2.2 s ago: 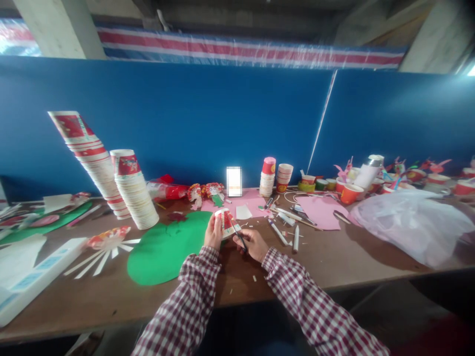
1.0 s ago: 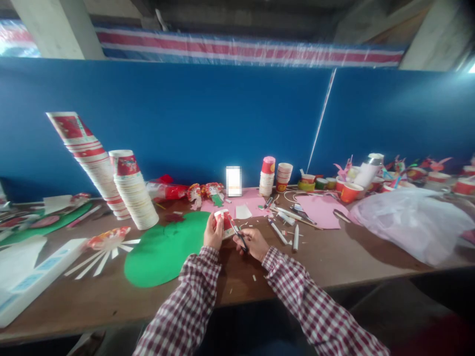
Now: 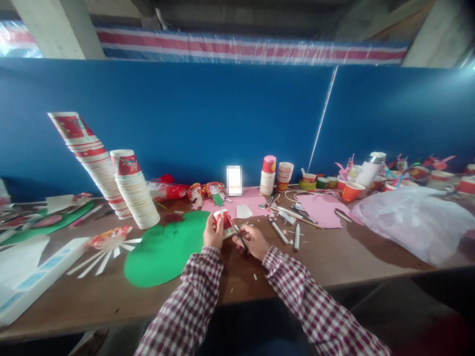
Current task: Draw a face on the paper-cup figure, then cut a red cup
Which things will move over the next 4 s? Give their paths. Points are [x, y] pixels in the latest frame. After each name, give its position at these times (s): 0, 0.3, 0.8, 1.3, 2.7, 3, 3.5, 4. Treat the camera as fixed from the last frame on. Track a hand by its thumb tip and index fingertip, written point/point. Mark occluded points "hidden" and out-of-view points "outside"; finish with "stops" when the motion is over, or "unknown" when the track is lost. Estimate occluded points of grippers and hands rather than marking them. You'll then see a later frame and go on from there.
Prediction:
right hand: [231, 240]/[238, 237] [233, 238]/[238, 236] [233, 237]/[238, 237] [232, 238]/[238, 236] [232, 237]/[238, 237] [234, 235]/[239, 236] [235, 235]/[238, 236] [239, 231]/[240, 235]

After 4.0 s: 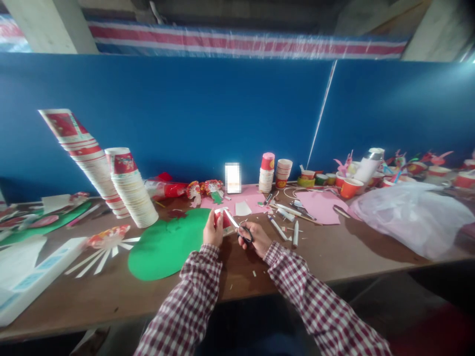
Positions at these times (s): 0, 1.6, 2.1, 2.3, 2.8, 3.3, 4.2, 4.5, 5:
red and white paper cup: [224, 221] [219, 218] [215, 216] [214, 214] [210, 215] [214, 214] [220, 215] stops
black-handled scissors: [240, 228] [242, 227] [238, 232] [238, 236] [235, 242] [236, 241] [237, 239] stops
left hand: [221, 215]/[216, 208] [210, 213]/[208, 208] [213, 212]/[213, 210] [209, 210]/[209, 209] [200, 211]/[206, 209] [208, 210]/[211, 209] [214, 212]/[214, 210] stops
right hand: [238, 229]/[239, 232] [238, 225]/[240, 226] [234, 234]/[233, 232] [233, 238]/[233, 235] [231, 249]/[232, 245] [229, 247]/[232, 243] [231, 243]/[233, 241] stops

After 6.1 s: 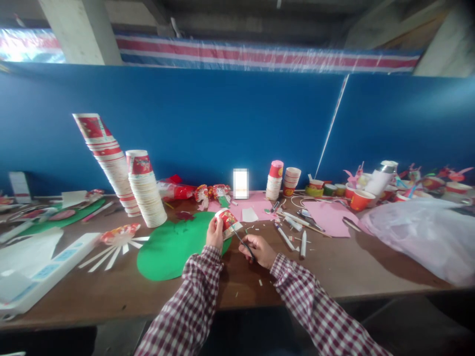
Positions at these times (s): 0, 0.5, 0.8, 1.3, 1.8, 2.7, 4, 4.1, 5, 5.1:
red and white paper cup: [229, 221] [231, 221] [232, 222] [232, 223] [233, 223] [234, 226] [234, 227] stops

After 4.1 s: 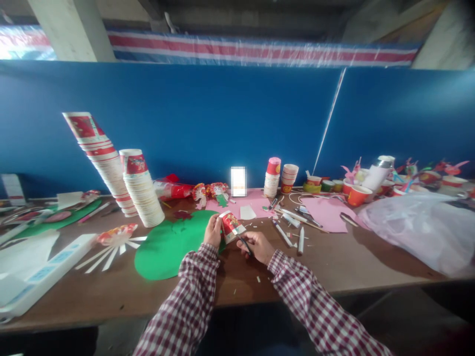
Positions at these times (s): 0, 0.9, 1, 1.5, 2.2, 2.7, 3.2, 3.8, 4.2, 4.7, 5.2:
red and white paper cup: [232, 225] [233, 228] [233, 228] [232, 228] [220, 221] [215, 221] [221, 222] stops
left hand: [222, 216]/[223, 217] [226, 217]/[225, 218] [226, 217]/[225, 218] [224, 216]/[224, 218] [209, 212]/[212, 216] [201, 213]/[207, 214] [210, 213]/[215, 214] stops
right hand: [236, 244]/[236, 243] [237, 243]/[238, 242] [237, 243]/[238, 242] [237, 243]/[237, 243] [233, 254]/[235, 250] [235, 248]/[236, 247] stops

